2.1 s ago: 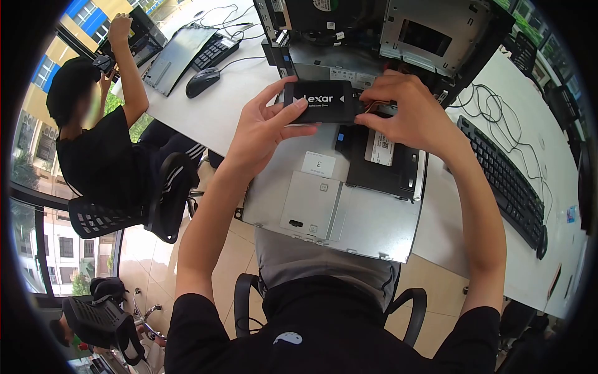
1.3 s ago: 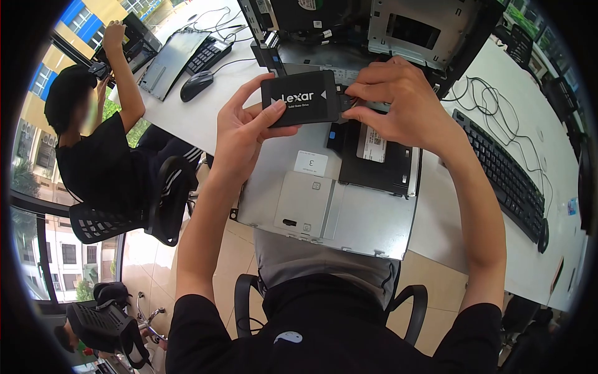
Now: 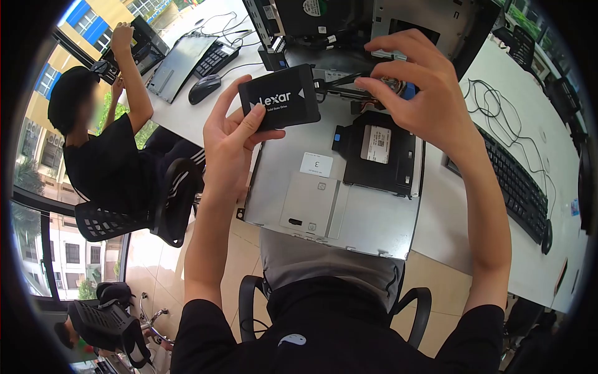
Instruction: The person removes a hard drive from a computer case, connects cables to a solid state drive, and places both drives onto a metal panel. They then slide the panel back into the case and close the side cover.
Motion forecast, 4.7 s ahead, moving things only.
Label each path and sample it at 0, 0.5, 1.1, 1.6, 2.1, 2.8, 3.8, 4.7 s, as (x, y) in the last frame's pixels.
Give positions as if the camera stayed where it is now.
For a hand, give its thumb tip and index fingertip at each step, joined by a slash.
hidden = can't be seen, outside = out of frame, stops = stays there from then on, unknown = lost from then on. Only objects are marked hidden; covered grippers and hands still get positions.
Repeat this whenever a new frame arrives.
black Lexar solid state drive: (279, 99) (290, 113) (266, 116) (284, 125) (288, 122) (295, 127) (304, 133) (305, 135)
black SATA data cable: (320, 85) (338, 105) (347, 90) (346, 86) (346, 86) (346, 86) (346, 86) hidden
left hand: (261, 104)/(251, 78) (271, 115)/(262, 85) (248, 120)/(242, 96) (271, 126)/(263, 101) (276, 122)/(268, 98) (284, 126)/(277, 105) (288, 130)/(287, 113) (283, 129)/(282, 114)
right hand: (366, 87)/(370, 66) (345, 114)/(341, 98) (351, 99)/(353, 83) (383, 91)/(392, 81) (377, 96)/(383, 83) (386, 105)/(390, 84) (402, 125)/(408, 102) (396, 203)/(400, 103)

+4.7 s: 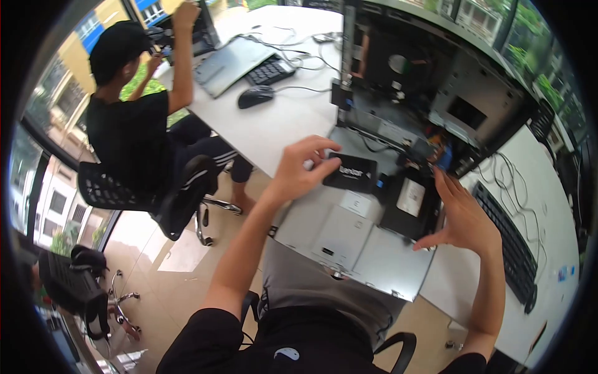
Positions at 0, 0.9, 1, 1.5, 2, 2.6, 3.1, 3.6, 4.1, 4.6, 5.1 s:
right hand: (417, 252)/(440, 167) (412, 255)/(437, 183) stops

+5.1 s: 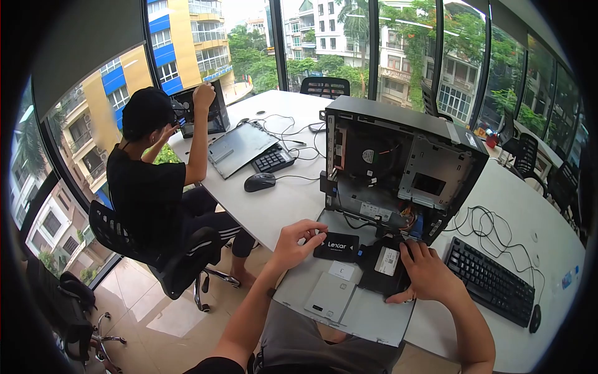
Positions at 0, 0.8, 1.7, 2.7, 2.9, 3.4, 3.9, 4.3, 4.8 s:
black optical drive with white label: (386, 266) (386, 266) (404, 267) (430, 181) (426, 179) (425, 176) (426, 174) (431, 175) (431, 175)
left hand: (323, 237)/(326, 227) (322, 236)/(325, 227) (321, 236)/(326, 227) (413, 168)/(424, 119) (407, 184)/(429, 125) (393, 182)/(426, 125) stops
right hand: (388, 306)/(409, 246) (388, 303)/(407, 245) (414, 303)/(424, 243) (432, 218)/(445, 166) (431, 216)/(439, 168) (429, 211)/(438, 166) (429, 213)/(440, 168) (433, 215)/(446, 170) (443, 201)/(466, 164)

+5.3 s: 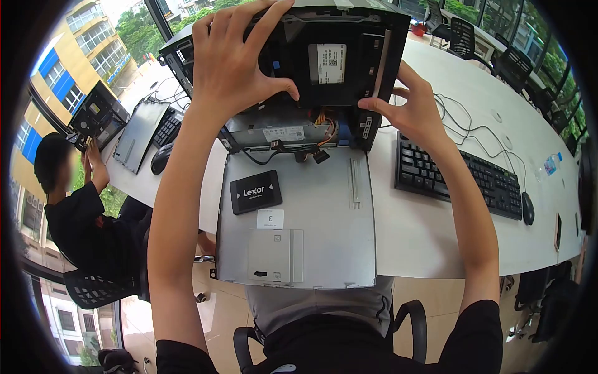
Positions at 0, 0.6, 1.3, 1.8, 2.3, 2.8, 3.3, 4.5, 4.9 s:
black SATA data cable: (278, 145) (278, 145) (278, 145) (278, 145) (278, 145) (278, 145) (278, 145) (276, 145) (269, 172)
left hand: (289, 89)/(287, 3) (291, 95)/(287, 2) (299, 93)/(287, 2) (304, 80)/(289, 1) (301, 83)/(291, 2) (304, 81)/(295, 2) (302, 69)/(290, 3) (262, 213)/(255, 172) (246, 212)/(242, 161)
right hand: (363, 97)/(367, 63) (367, 95)/(369, 58) (374, 83)/(382, 37) (387, 66)/(384, 42) (390, 66)/(385, 47) (381, 63)/(387, 53) (402, 60)/(399, 50) (284, 156)/(283, 138) (277, 182)/(272, 170)

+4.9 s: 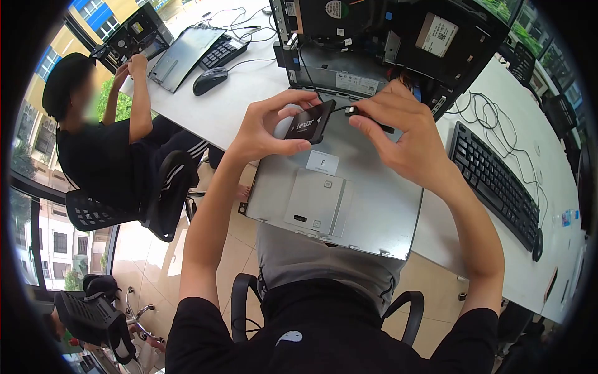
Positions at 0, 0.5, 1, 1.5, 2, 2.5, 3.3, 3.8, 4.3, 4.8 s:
black Lexar solid state drive: (308, 123) (309, 128) (306, 130) (302, 128) (298, 120) (293, 104) (310, 121) (314, 121) stops
black SATA data cable: (351, 110) (336, 122) (336, 124) (332, 124) (329, 110) (312, 90) (339, 107) (344, 109) stops
multicolored SATA power cable: hidden hidden hidden hidden hidden (374, 118) (363, 114) (353, 119) (351, 121) (349, 123)
left hand: (306, 148)/(313, 95) (307, 155)/(315, 99) (307, 155)/(314, 102) (306, 152)/(311, 103) (304, 141)/(305, 92) (290, 121)/(295, 85) (317, 145)/(317, 92) (323, 145)/(322, 94) stops
right hand: (356, 123)/(356, 109) (341, 135)/(343, 122) (341, 137)/(340, 124) (336, 136)/(335, 122) (361, 121)/(350, 103) (392, 126)/(378, 108) (378, 127)/(372, 108) (370, 132)/(361, 113) (366, 134)/(359, 117) (364, 137)/(356, 121)

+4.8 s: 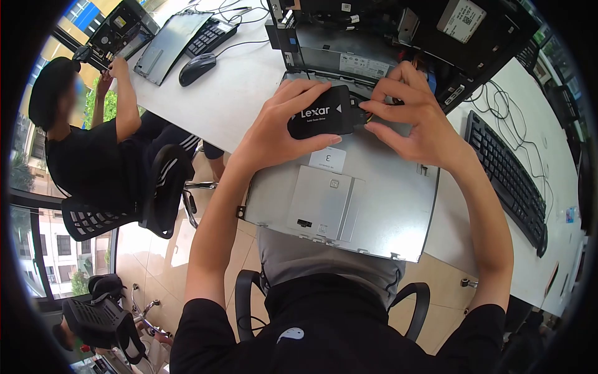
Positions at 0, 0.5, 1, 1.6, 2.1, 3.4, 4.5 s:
black Lexar solid state drive: (319, 113) (319, 113) (322, 117) (336, 91) (348, 46) (338, 44) (348, 48)
black SATA data cable: (355, 101) (356, 100) (359, 108) (379, 75) (397, 57) (373, 60) (388, 70)
multicolored SATA power cable: (359, 115) (358, 115) (358, 121) (378, 90) (381, 61) (369, 65) (378, 72)
left hand: (329, 138)/(330, 83) (329, 140)/(330, 84) (329, 144)/(334, 88) (321, 119)/(332, 86) (312, 56)/(329, 43) (333, 69)/(340, 52) (341, 79)/(329, 80)
right hand: (375, 129)/(366, 112) (373, 124)/(366, 107) (370, 122)/(364, 112) (387, 102)/(389, 85) (398, 84)/(401, 69) (425, 70)/(427, 61) (396, 275)/(406, 244)

